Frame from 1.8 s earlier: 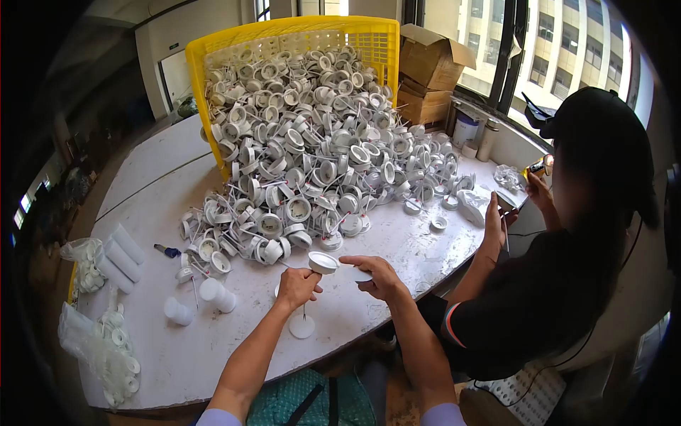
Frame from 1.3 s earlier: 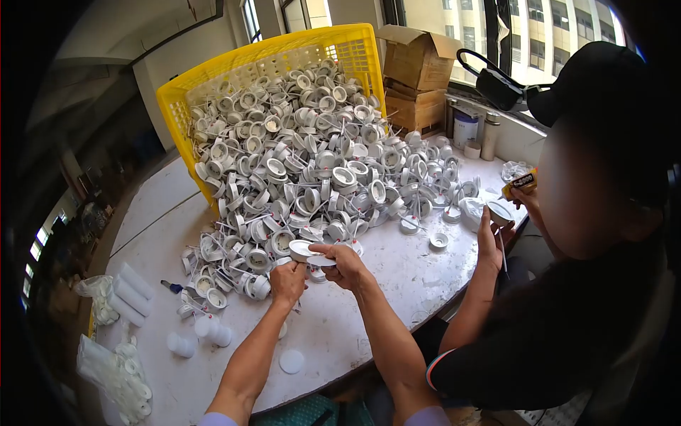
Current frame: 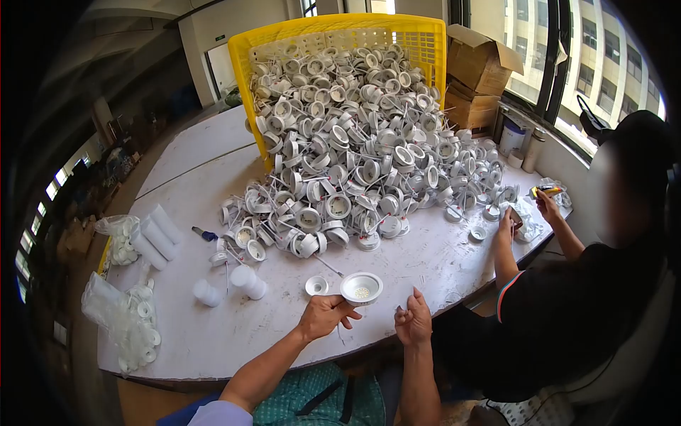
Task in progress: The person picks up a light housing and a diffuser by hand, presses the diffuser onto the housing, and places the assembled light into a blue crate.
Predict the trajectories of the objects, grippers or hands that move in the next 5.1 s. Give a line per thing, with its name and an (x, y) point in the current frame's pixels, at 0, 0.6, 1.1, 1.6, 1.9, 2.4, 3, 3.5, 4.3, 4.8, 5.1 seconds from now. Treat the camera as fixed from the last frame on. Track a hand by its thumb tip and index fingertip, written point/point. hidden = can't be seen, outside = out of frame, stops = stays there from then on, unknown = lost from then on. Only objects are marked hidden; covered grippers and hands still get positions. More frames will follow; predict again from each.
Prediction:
white round light housing with wire: (362, 289) (325, 338) (305, 354) (295, 362) (296, 364) (291, 372) (284, 379) (293, 379) stops
white diffuser disc: (411, 300) (364, 337) (339, 353) (326, 360) (324, 363) (313, 371) (311, 379) (300, 379) (296, 383) stops
left hand: (353, 302)/(358, 304) (312, 344)/(323, 344) (288, 357)/(298, 359) (285, 366)/(296, 368) (284, 368)/(297, 372) (282, 375)/(290, 377) (273, 381)/(283, 379) (278, 373)/(285, 368) (282, 374)/(290, 369) (274, 377)/(281, 367) (280, 378)/(290, 370)
right hand: (411, 296)/(409, 287) (372, 334)/(369, 321) (344, 349)/(340, 337) (331, 360)/(324, 346) (329, 361)/(322, 348) (318, 369)/(309, 358) (316, 377)/(310, 363) (305, 379)/(305, 365) (301, 382)/(302, 371) stops

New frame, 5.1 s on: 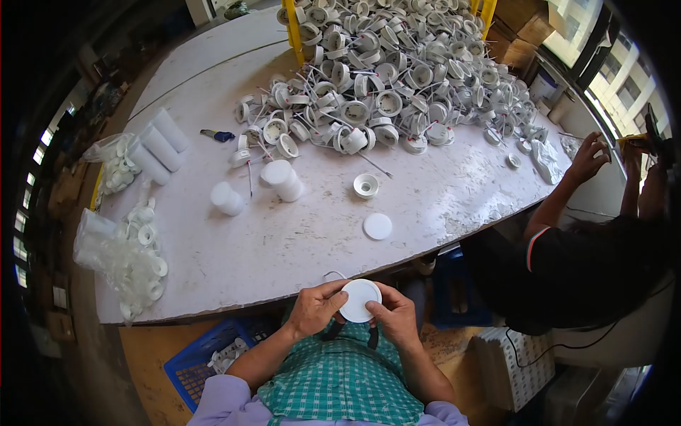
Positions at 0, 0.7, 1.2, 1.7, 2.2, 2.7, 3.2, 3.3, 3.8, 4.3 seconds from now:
white round light housing with wire: (360, 300) (360, 302) (359, 304) (359, 306) (359, 305) (350, 302) (343, 308) (340, 313) (324, 328) (233, 368)
white diffuser disc: (360, 300) (360, 302) (359, 304) (359, 306) (359, 305) (350, 302) (343, 308) (340, 313) (324, 328) (233, 368)
left hand: (346, 295)/(351, 284) (346, 297)/(347, 283) (348, 297)/(351, 287) (349, 298)/(352, 290) (354, 314)/(355, 289) (348, 312)/(343, 286) (340, 313)/(335, 290) (337, 311)/(336, 294) (317, 322)/(321, 311) (228, 362)/(228, 352)
right hand: (367, 303)/(368, 284) (364, 304)/(367, 285) (364, 302)/(363, 288) (363, 297)/(360, 292) (363, 297)/(362, 298) (357, 304)/(354, 298) (350, 309)/(345, 305) (348, 309)/(342, 308) (339, 313)/(331, 318) (369, 275)/(373, 262)

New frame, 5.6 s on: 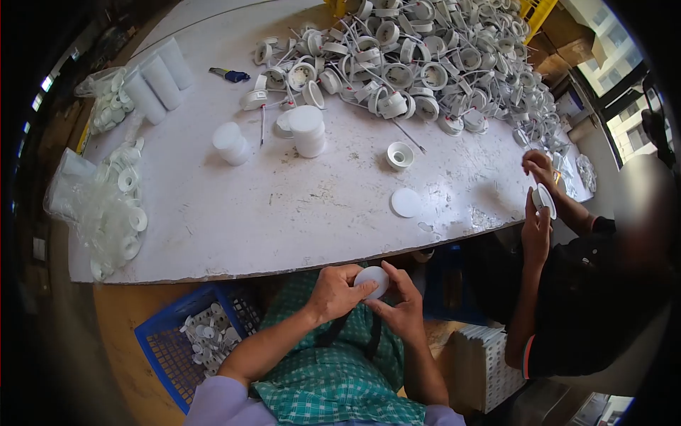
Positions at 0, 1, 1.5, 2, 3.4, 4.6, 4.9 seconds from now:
white diffuser disc: (371, 282) (373, 289) (377, 287) (379, 285) (390, 249) (409, 204) (409, 203)
left hand: (375, 284)/(370, 280) (379, 284)/(377, 290) (376, 295)/(382, 290) (375, 291)/(372, 294) (383, 253)/(381, 263) (320, 137)/(293, 109) (320, 136)/(293, 108)
right hand: (366, 300)/(383, 265) (390, 286)/(385, 285) (395, 282)/(389, 280) (396, 282)/(391, 283) (390, 271)/(409, 231) (404, 215)/(426, 190) (404, 215)/(424, 190)

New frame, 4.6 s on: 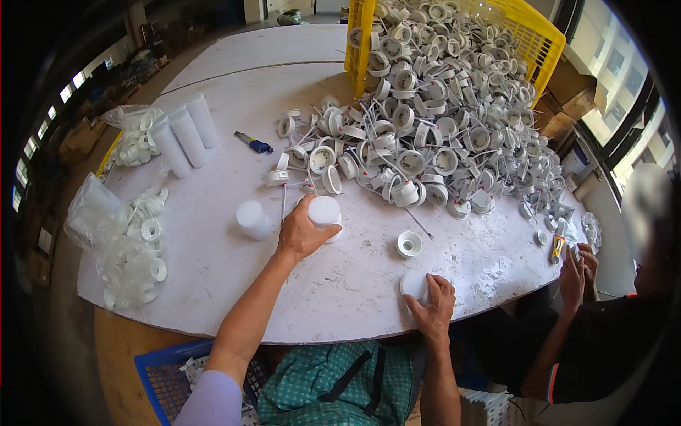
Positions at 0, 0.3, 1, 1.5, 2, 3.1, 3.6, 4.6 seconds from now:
white diffuser disc: (415, 285) (415, 285) (414, 286) (415, 287) (416, 286) (419, 247) (429, 231) (457, 276)
white round light housing with wire: (411, 163) (411, 163) (411, 163) (411, 163) (411, 163) (411, 163) (414, 162) (448, 271)
left hand: (337, 230)/(313, 198) (337, 228)/(313, 197) (326, 214)/(315, 199) (336, 231)/(322, 194) (335, 234)/(319, 196) (393, 212)/(396, 202) (403, 175)/(403, 172) (443, 258)/(450, 247)
right hand: (409, 300)/(430, 278) (408, 300)/(429, 279) (408, 300)/(428, 279) (414, 299)/(433, 279) (411, 300)/(432, 279) (415, 258)/(413, 248) (431, 245)/(434, 237) (465, 281)/(471, 273)

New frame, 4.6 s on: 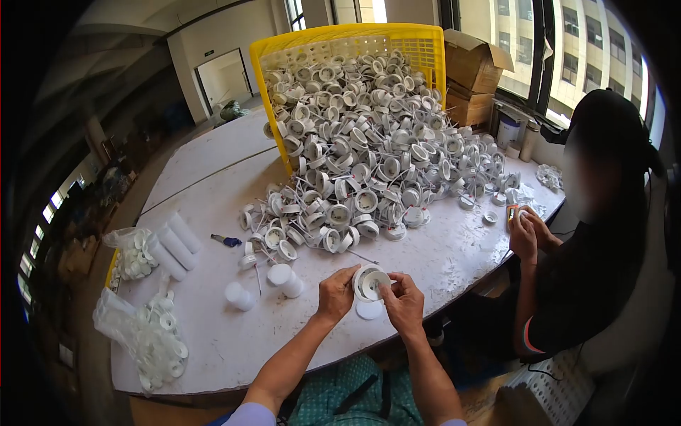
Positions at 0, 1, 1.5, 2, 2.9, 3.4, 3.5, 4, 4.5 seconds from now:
white diffuser disc: (378, 284) (377, 302) (382, 297) (391, 289) (441, 238) (433, 226) stops
white round light housing with wire: (369, 283) (377, 303) (382, 297) (392, 289) (441, 238) (434, 226) stops
white round light housing with wire: (348, 240) (348, 240) (348, 240) (348, 240) (346, 241) (339, 242) (335, 239) (391, 245) hidden
white round light with diffuser fitted: hidden hidden hidden hidden (453, 231) (453, 231) (453, 231) (453, 231) (493, 240)
left hand: (358, 276)/(360, 266) (371, 305)/(369, 283) (377, 303)/(375, 288) (385, 289)/(385, 280) (348, 249)/(340, 243) (341, 249)/(335, 244) (339, 250)/(333, 242) (390, 257)/(386, 243) (444, 264)/(433, 245)
right hand: (382, 285)/(387, 278) (386, 299)/(389, 285) (392, 295)/(394, 284) (403, 286)/(403, 278) (458, 254)/(460, 244) (445, 261)/(448, 250) (437, 266)/(440, 254) (438, 303)/(445, 294) (482, 269)/(502, 253)

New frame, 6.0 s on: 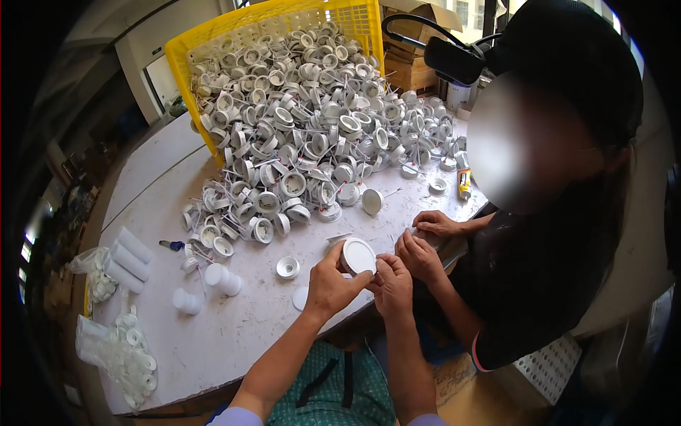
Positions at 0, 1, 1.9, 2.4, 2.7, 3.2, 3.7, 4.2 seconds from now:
white round light with diffuser fitted: (358, 257) (344, 268) (345, 264) (370, 240) (378, 236) (379, 241) (360, 282) (358, 276)
left hand: (363, 271)/(352, 243) (351, 275)/(334, 255) (360, 280)/(334, 251) (367, 239)/(368, 238) (362, 216)/(373, 232) (362, 220)/(375, 239) (369, 286)/(357, 266) (365, 278)/(353, 263)
right hand: (381, 260)/(379, 257) (359, 271)/(353, 266) (367, 274)/(355, 262) (376, 269)/(377, 249) (394, 267)/(399, 248) (399, 253)/(395, 235) (376, 282)/(373, 274) (371, 279)/(366, 273)

